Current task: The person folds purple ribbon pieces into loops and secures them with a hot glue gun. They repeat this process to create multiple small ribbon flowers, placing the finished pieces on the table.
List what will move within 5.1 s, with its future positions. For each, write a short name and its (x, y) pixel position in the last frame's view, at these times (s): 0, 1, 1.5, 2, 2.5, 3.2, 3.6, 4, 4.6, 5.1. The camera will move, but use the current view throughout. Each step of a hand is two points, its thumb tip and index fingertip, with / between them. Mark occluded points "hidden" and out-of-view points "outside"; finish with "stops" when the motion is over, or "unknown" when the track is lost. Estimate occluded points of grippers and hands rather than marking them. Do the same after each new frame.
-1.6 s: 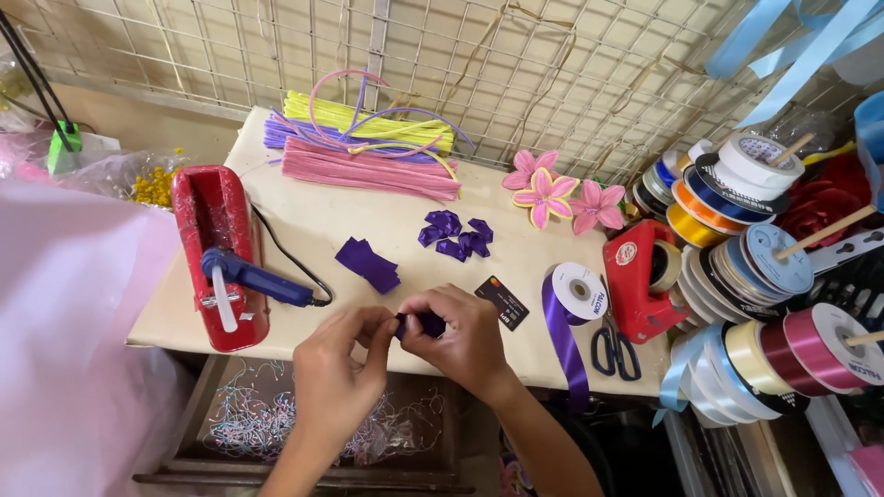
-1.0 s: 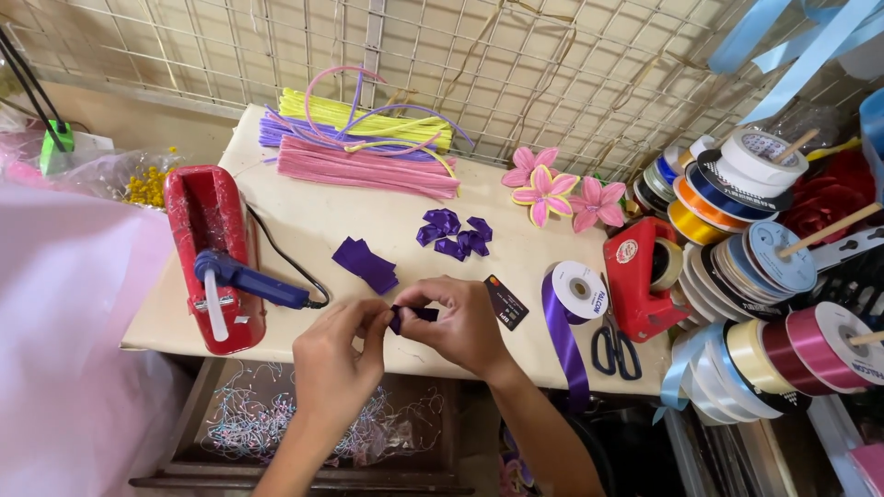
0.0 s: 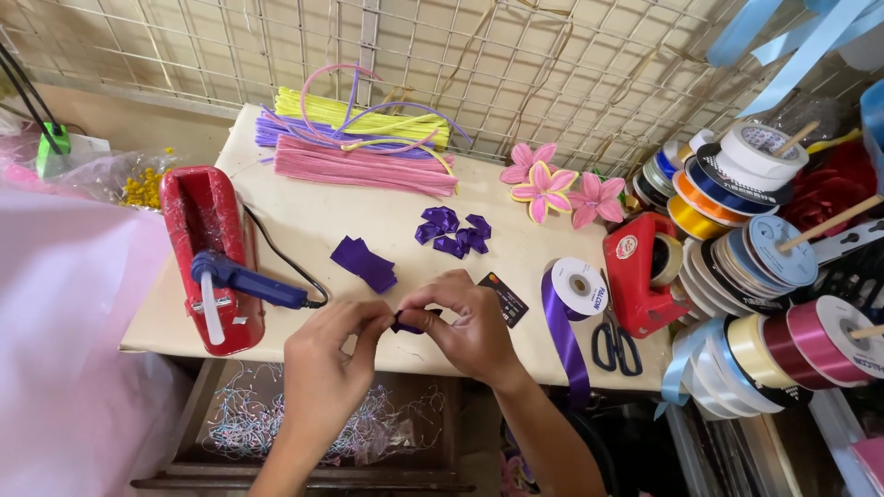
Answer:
folded purple ribbon petal: (412, 322) (408, 324) (397, 310) (413, 310) (454, 203) stops
purple ribbon piece: hidden hidden hidden hidden hidden (361, 261) (362, 264) (371, 260) (420, 372) (411, 373)
left hand: (386, 317)/(389, 323) (376, 323)/(377, 331) (365, 301)/(366, 303) (372, 315)/(380, 316) (353, 391)/(368, 397) (270, 439)/(286, 444) (300, 437)/(317, 440) (344, 418)/(360, 425) (403, 354)/(408, 349) (403, 350)/(409, 336)
right hand: (396, 316)/(399, 311) (383, 329)/(392, 320) (446, 260)/(415, 262) (414, 306)/(413, 306) (421, 301)/(422, 319) (366, 285)/(373, 271) (379, 285)/(380, 282) (372, 286)/(396, 293) (435, 354)/(442, 324) (420, 353)/(411, 343)

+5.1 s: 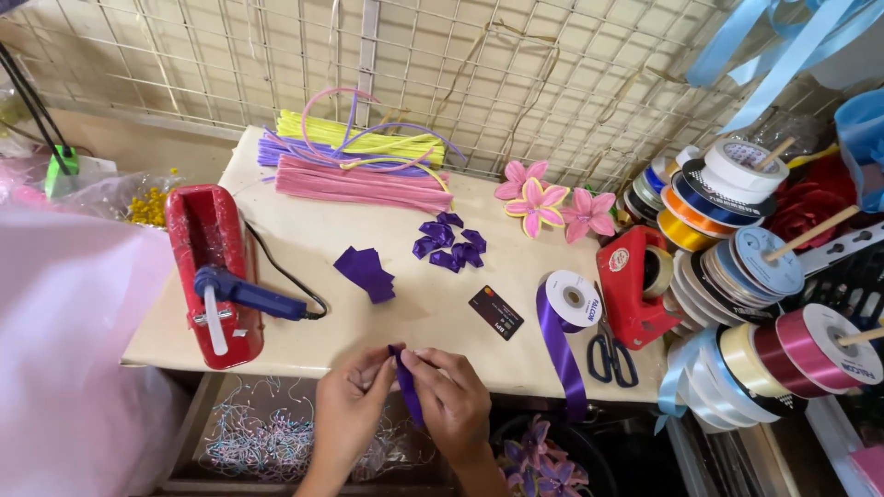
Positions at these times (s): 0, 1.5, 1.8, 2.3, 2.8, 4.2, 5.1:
purple ribbon piece: (407, 384) (411, 363) (412, 356) (408, 359) (400, 370) (422, 320) (319, 339)
blue hot glue gun: (245, 294) (245, 294) (245, 294) (245, 294) (245, 294) (245, 294) (224, 272)
left hand: (399, 361)/(405, 347) (414, 349)/(422, 348) (415, 338)/(421, 334) (415, 335)/(420, 334) (410, 342)/(413, 345) (390, 346)/(394, 340) (339, 379)/(339, 375)
right hand: (416, 364)/(407, 353) (424, 335)/(425, 330) (426, 326)/(432, 320) (423, 336)/(429, 326) (419, 342)/(416, 335) (411, 337)/(409, 341) (211, 294)/(229, 264)

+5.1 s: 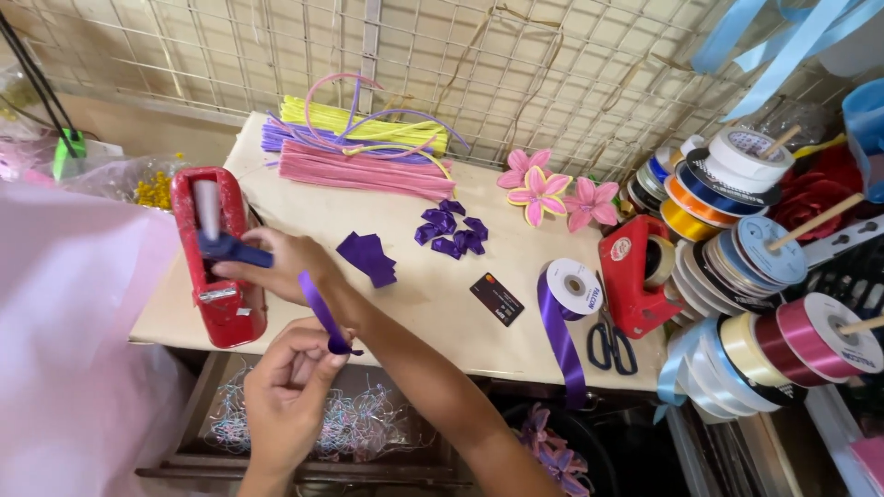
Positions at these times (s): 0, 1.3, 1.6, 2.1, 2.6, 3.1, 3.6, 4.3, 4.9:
purple ribbon piece: (323, 313) (242, 263) (241, 263) (236, 257) (228, 258) (230, 249) (227, 256) (207, 259) (168, 298)
blue hot glue gun: (232, 251) (355, 276) (355, 277) (352, 283) (351, 283) (350, 278) (347, 281) (337, 289) (209, 238)
left hand: (342, 352)/(343, 349) (260, 287)/(260, 290) (258, 285)/(257, 289) (247, 282)/(246, 285) (243, 284)/(241, 285) (252, 285)/(245, 289) (249, 291)/(243, 294) (229, 290)/(222, 292) (155, 353)/(145, 346)
right hand: (219, 269)/(237, 244) (348, 304)/(354, 289) (348, 304)/(353, 289) (345, 307)/(348, 289) (343, 309)/(345, 289) (342, 301)/(346, 283) (338, 303)/(354, 291) (330, 316)/(333, 293) (210, 255)/(246, 267)

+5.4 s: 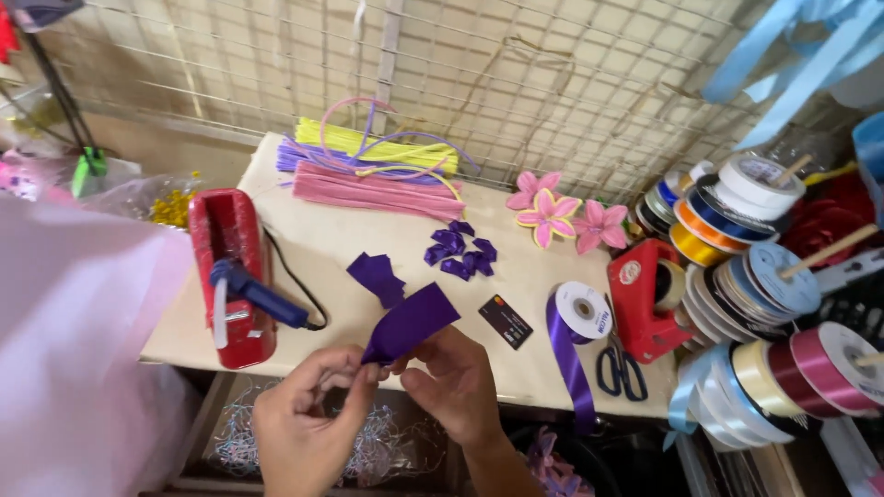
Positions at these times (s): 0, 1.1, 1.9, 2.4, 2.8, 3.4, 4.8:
purple ribbon piece: (409, 323) (430, 315) (426, 320) (422, 314) (425, 326) (429, 316) (405, 317)
left hand: (374, 369)/(373, 360) (395, 360)/(395, 353) (391, 353)/(392, 357) (388, 349)/(392, 352) (383, 351)/(389, 356) (393, 349)/(393, 356) (415, 315)/(423, 303)
right hand: (402, 375)/(392, 348) (403, 346)/(396, 337) (400, 349)/(397, 345) (399, 351)/(396, 339) (408, 348)/(406, 349) (403, 348)/(399, 343) (436, 324)/(432, 321)

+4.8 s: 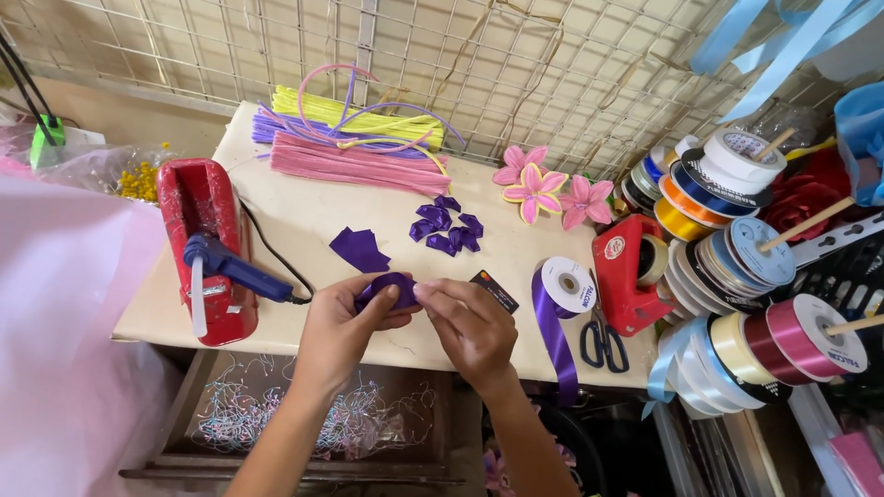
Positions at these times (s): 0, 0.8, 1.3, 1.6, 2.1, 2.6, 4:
purple ribbon piece: (388, 290) (417, 306) (406, 315) (406, 318) (404, 322) (404, 322) (396, 323)
left hand: (399, 288)/(406, 276) (425, 317)/(416, 301) (423, 302)/(422, 300) (424, 309)/(422, 305) (425, 312)/(423, 306) (421, 315)/(420, 312) (406, 324)/(414, 314)
right hand: (420, 296)/(416, 293) (430, 307)/(431, 303) (430, 299)/(429, 289) (422, 299)/(425, 298) (414, 299)/(418, 297) (416, 302)/(421, 305) (430, 322)/(424, 302)

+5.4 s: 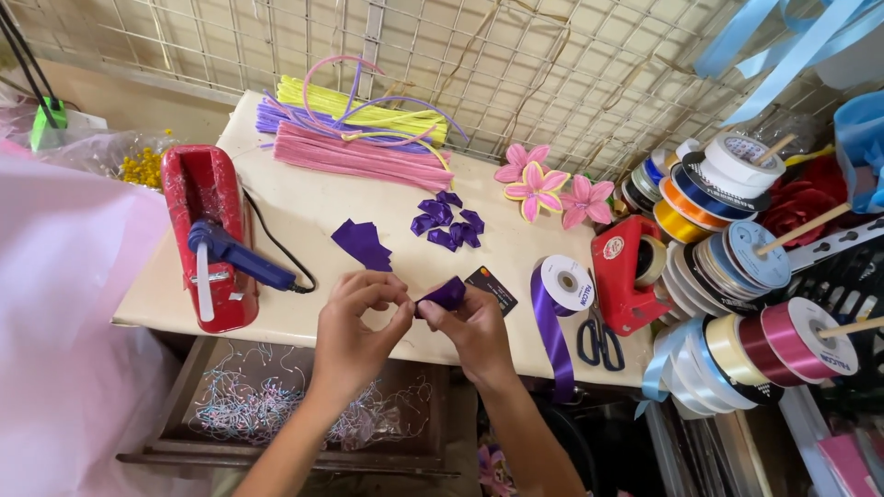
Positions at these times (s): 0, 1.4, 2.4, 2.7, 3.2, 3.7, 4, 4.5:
purple ribbon piece: (442, 295) (272, 387) (180, 300) (181, 301) (176, 301) stops
blue hot glue gun: (238, 255) (204, 239) (257, 276) (261, 277) stops
left hand: (411, 306)/(409, 308) (254, 397)/(256, 389) (160, 303)/(166, 300) (160, 304)/(167, 302) (153, 299)/(162, 301) (153, 296)/(154, 294) (152, 296)/(156, 295) (158, 297)/(162, 296)
right hand: (419, 304)/(425, 302) (229, 234)/(248, 244) (266, 304)/(286, 287) (271, 304)/(290, 289) stops

